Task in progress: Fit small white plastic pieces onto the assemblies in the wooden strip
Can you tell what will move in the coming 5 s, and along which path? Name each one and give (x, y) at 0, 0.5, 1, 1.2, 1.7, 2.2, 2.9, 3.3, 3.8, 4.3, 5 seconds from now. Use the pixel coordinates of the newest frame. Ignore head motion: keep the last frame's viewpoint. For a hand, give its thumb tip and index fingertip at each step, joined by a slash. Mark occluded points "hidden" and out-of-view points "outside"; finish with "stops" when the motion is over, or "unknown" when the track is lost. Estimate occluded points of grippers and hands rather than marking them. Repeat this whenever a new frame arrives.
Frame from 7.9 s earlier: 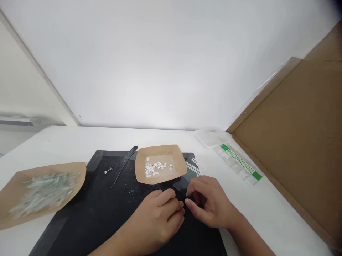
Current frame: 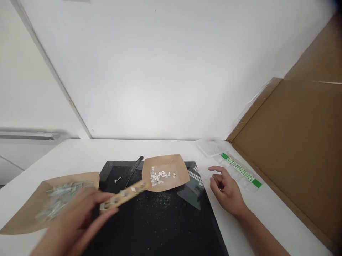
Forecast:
wooden strip with metal assemblies: hidden (181, 215) (177, 219) (177, 220) (176, 220) (176, 219) (176, 221) (176, 219) stops
right hand: (211, 178)/(209, 171) (203, 179)/(201, 178) (195, 173)/(188, 159) (193, 172)/(196, 155) (208, 190)/(196, 176) (198, 180)/(197, 165) (183, 223)/(161, 214) (190, 217)/(171, 209) (188, 211)/(179, 214) (189, 215)/(181, 216) (196, 206)/(187, 207)

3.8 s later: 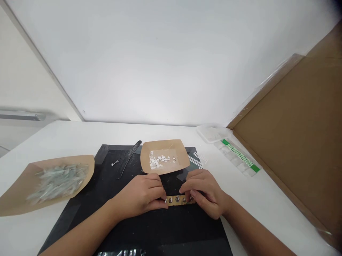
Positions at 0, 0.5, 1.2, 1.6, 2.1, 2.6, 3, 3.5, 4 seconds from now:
left hand: (170, 205)/(165, 199) (169, 205)/(165, 199) (169, 202)/(164, 199) (169, 204)/(165, 200) (168, 204)/(165, 200) (169, 210)/(168, 200) (158, 187)/(171, 183) (151, 182)/(157, 162) (148, 171)/(161, 164)
right hand: (191, 193)/(181, 196) (191, 197)/(183, 198) (199, 189)/(189, 190) (191, 186)/(184, 190) (190, 188)/(186, 193) (213, 149)/(204, 150) (203, 156)/(203, 159) (203, 159)/(206, 163) (203, 160)/(195, 158)

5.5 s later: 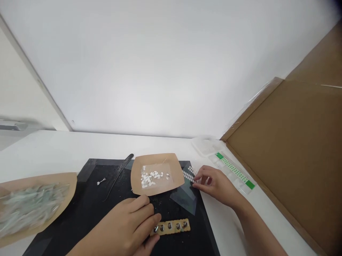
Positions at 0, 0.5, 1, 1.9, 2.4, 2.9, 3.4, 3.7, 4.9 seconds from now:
left hand: (156, 227)/(163, 221) (153, 227)/(162, 224) (152, 230)/(161, 228) (154, 240)/(160, 233) (154, 240)/(159, 235) (153, 223)/(161, 220) (142, 218)/(157, 213) (143, 221)/(154, 218) (155, 235)/(156, 230)
right hand: (193, 184)/(196, 183) (193, 185)/(196, 187) (194, 185)/(190, 186) (192, 181)/(190, 185) (192, 184)/(191, 185) (199, 173)/(199, 182) (191, 186)/(192, 184) (192, 185)/(191, 185) (193, 180)/(196, 185)

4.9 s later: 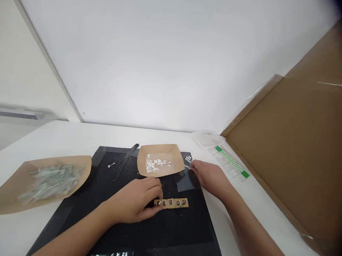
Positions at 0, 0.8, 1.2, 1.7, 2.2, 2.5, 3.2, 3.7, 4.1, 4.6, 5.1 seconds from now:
small white dot: hidden (188, 166) (163, 202) (160, 202) (161, 202) (160, 201) (159, 201) stops
left hand: (159, 206)/(159, 202) (159, 207)/(162, 204) (162, 206)/(161, 206) (164, 207)/(162, 206) (162, 208)/(161, 206) (162, 207)/(161, 205) (160, 206)/(161, 206) (160, 206)/(161, 206) (158, 207)/(162, 204) (159, 212)/(161, 206) (161, 216)/(162, 202)
right hand: (193, 167)/(195, 172) (190, 166)/(190, 170) (167, 201)/(168, 203) (164, 202)/(167, 205) (164, 202)/(165, 204) (164, 202)/(165, 204) (163, 200)/(165, 204) (162, 203)/(163, 205) (171, 190)/(171, 191) (173, 187)/(172, 191) (188, 169)/(181, 162)

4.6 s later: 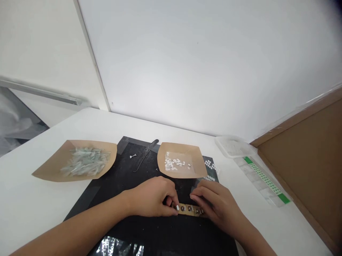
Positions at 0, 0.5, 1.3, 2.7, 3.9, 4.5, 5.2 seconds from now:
clear sheet of white dots: (209, 176) (209, 176) (209, 176) (202, 185) (210, 180) stops
small white dot: hidden hidden hidden hidden (208, 186) (187, 209) (186, 208)
left hand: (177, 216)/(179, 210) (181, 223)/(182, 207) (174, 185)/(192, 178) (175, 195)/(188, 199) (182, 211)/(184, 207) (182, 212)/(184, 213) (181, 210)/(184, 212)
right hand: (195, 195)/(194, 198) (215, 178)/(206, 169) (221, 170)/(214, 169) (210, 183)/(213, 188) (213, 188)/(211, 189) (192, 210)/(194, 214) (190, 208)/(193, 216)

